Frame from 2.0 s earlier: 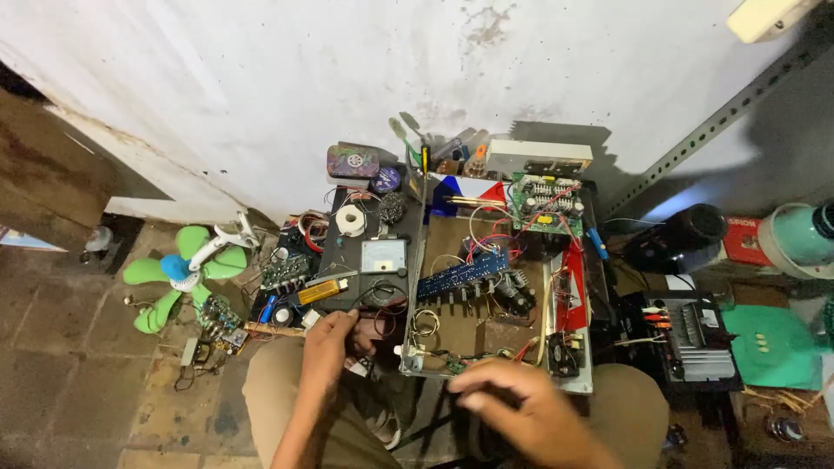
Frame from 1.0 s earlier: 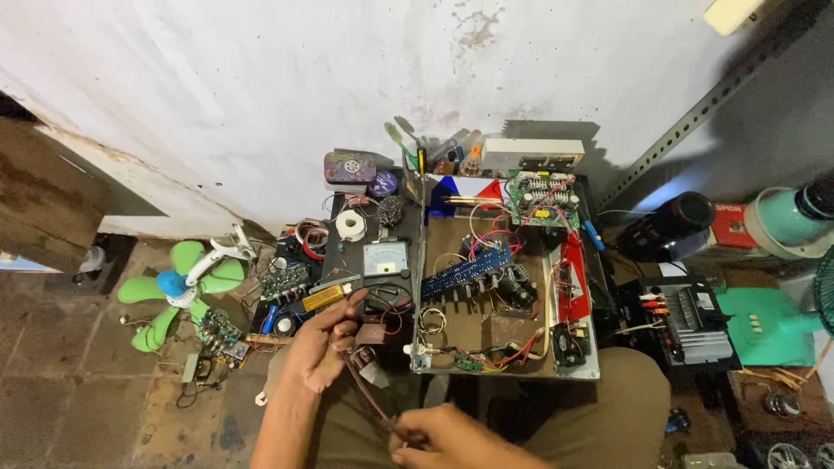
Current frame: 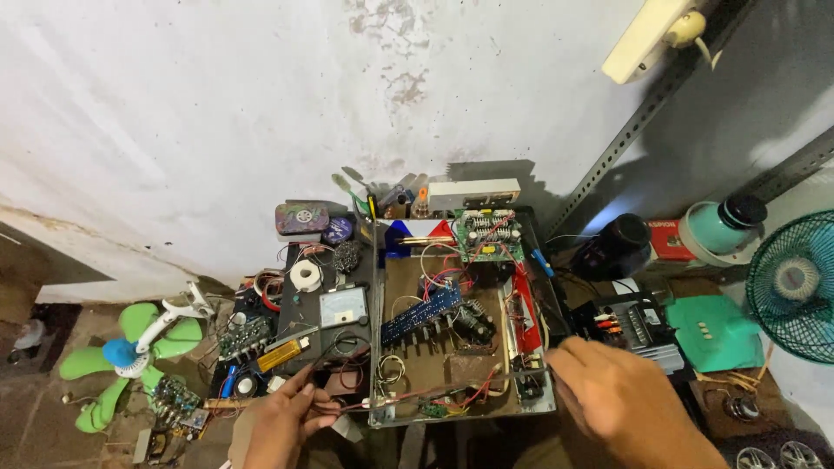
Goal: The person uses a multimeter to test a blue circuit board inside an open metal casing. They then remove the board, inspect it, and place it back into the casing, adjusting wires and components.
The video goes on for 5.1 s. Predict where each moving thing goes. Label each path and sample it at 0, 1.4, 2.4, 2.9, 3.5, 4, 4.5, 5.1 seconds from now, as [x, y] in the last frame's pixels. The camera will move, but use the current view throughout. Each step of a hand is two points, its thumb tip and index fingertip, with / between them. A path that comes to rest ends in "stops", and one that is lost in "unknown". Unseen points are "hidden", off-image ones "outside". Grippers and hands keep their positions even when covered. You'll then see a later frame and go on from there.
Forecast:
red multimeter probe with lead: [450, 388] [453, 296] [534, 269] [532, 272] stops
black multimeter probe with lead: hidden [442, 312] [414, 295] [435, 302] [430, 323] [429, 325] [422, 312] [416, 304]
left hand: [311, 386]/[301, 373] [445, 307]/[449, 309] [410, 300]/[418, 287] [435, 310]/[437, 292] [418, 313]/[444, 313] [435, 325]/[443, 314] [431, 306]/[439, 293] [431, 300]/[437, 283]
right hand: [551, 382]/[556, 379] [442, 351]/[436, 323] [543, 284]/[542, 282] [531, 283]/[538, 281] stops

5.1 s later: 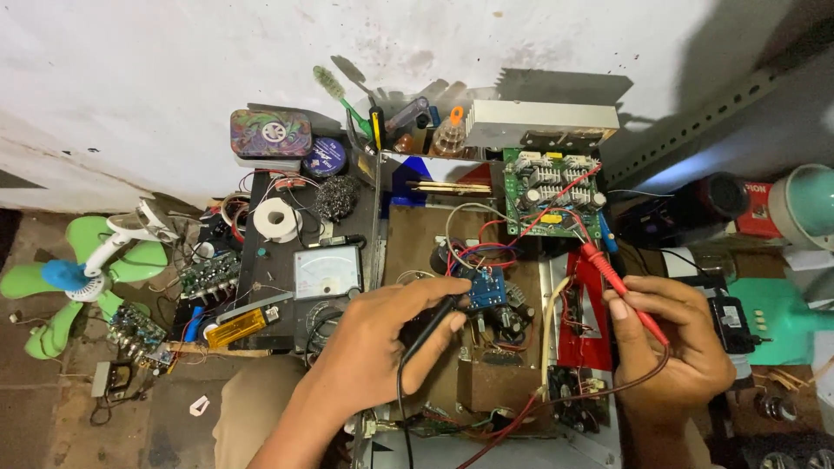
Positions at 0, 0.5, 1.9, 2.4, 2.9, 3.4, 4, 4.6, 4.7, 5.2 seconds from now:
red multimeter probe with lead: [618, 284] [618, 287] [593, 276] stops
right hand: [614, 295]/[626, 299] [614, 297]/[627, 303] [590, 288]/[599, 284] [596, 281]/[603, 280] [597, 272]/[605, 274] [599, 273]/[609, 275] [598, 284]/[605, 282] [591, 284]/[598, 278] stops

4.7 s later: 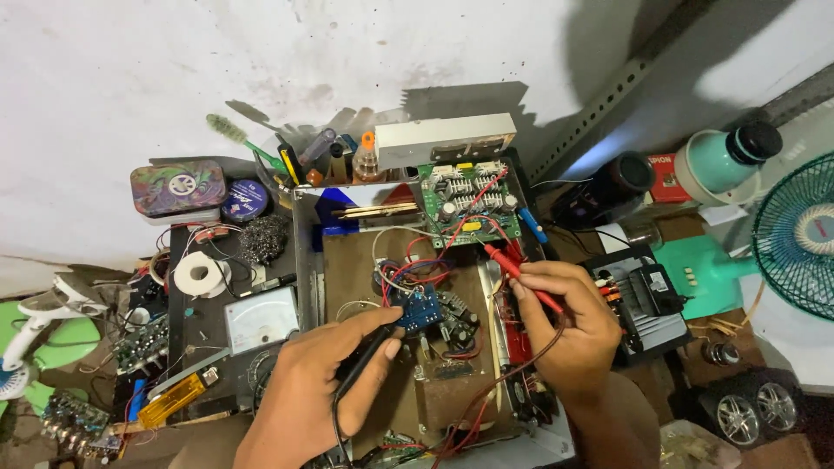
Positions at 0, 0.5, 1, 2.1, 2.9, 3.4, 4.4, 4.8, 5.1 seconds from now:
black multimeter probe with lead: [370, 349] [369, 349] [368, 355] [368, 369] [370, 365] [368, 367] [369, 359] stops
left hand: [392, 345]/[403, 310] [392, 346]/[403, 311] [393, 348]/[403, 312] [392, 362]/[409, 337] [392, 359]/[406, 333] [393, 357]/[408, 329] [394, 353]/[408, 325] stops

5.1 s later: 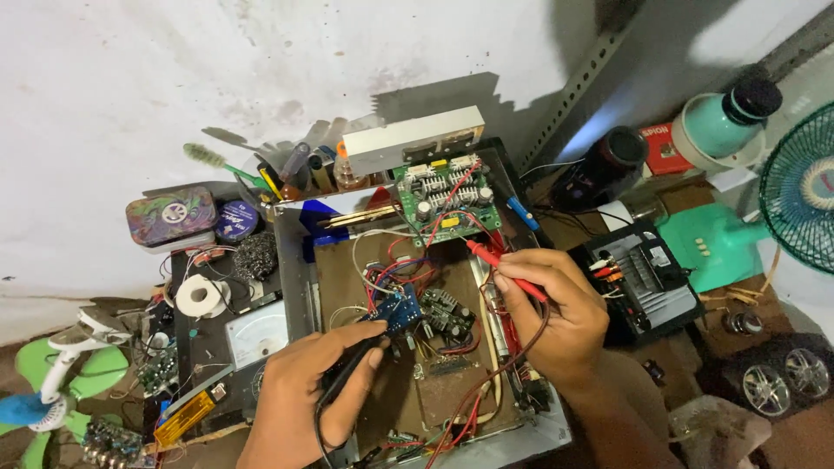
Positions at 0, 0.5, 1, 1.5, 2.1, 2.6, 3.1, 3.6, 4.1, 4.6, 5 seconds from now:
left hand: [374, 354]/[385, 329] [377, 354]/[386, 326] [377, 353]/[389, 327] [368, 360]/[386, 328] [362, 362]/[382, 328] [363, 362]/[381, 327] [360, 364]/[382, 333] [358, 358]/[375, 327] stops
right hand: [497, 276]/[503, 266] [494, 277]/[498, 266] [496, 274]/[498, 267] [512, 261]/[516, 257] [513, 259]/[517, 256] [502, 266]/[505, 260] stops

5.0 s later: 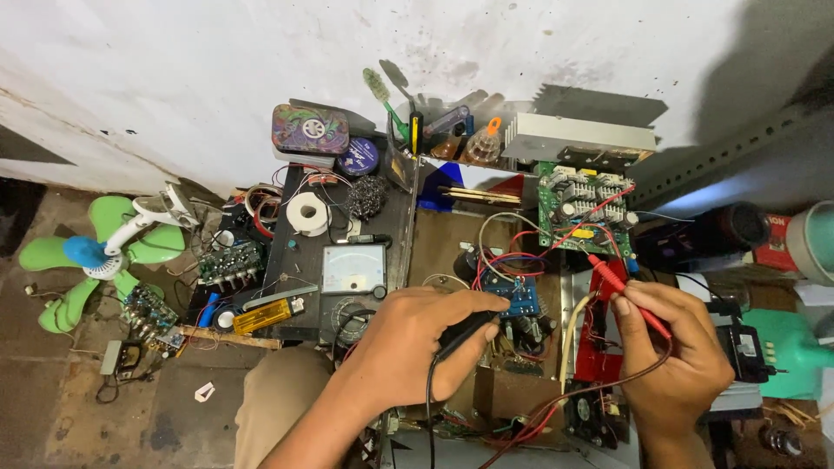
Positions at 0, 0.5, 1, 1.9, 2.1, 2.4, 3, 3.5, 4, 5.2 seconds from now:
red multimeter probe with lead: [622, 289] [622, 289] [622, 288] [626, 289] [625, 288] [626, 289] [623, 288] [638, 296] [654, 307] outside
black multimeter probe with lead: [465, 332] [468, 334] [471, 331] [472, 332] [471, 333] [470, 332] [471, 331] [452, 338] [394, 358] [265, 385]
left hand: [492, 329]/[508, 306] [495, 330]/[512, 311] [494, 330]/[512, 307] [494, 330]/[509, 309] [493, 330]/[509, 309] [492, 328]/[509, 309] [494, 328]/[510, 309] [482, 331]/[503, 312] [424, 348]/[433, 316] [282, 380]/[286, 349]
right hand: [622, 297]/[628, 292] [623, 297]/[628, 292] [622, 296]/[630, 291] [623, 294]/[633, 289] [622, 294]/[631, 289] [628, 295]/[634, 292] [622, 295]/[630, 290] [647, 309]/[642, 301] [649, 334]/[656, 325] outside

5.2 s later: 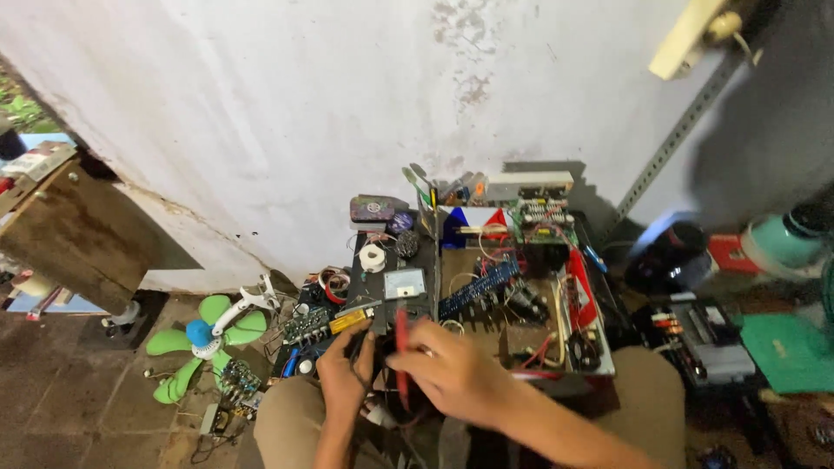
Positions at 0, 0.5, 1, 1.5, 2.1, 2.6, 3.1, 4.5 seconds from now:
red multimeter probe with lead: [401, 345] [419, 308] [429, 284] [429, 284] [429, 284] [429, 284] [429, 284] hidden
black multimeter probe with lead: [357, 345] [372, 337] [382, 330] [386, 278] [367, 283] [368, 311] [341, 299] [331, 298]
left hand: [368, 339]/[368, 324] [385, 331]/[382, 317] [389, 327]/[386, 305] [403, 269]/[403, 256] [380, 260]/[401, 266] [380, 287]/[403, 295] [347, 273]/[370, 269] [340, 273]/[362, 269]
right hand: [406, 358]/[393, 361] [397, 286]/[398, 287] [536, 341]/[531, 328] [626, 357]/[622, 344] [599, 319]/[595, 308] [591, 320]/[584, 311] [429, 306]/[428, 297] [418, 279]/[411, 270]

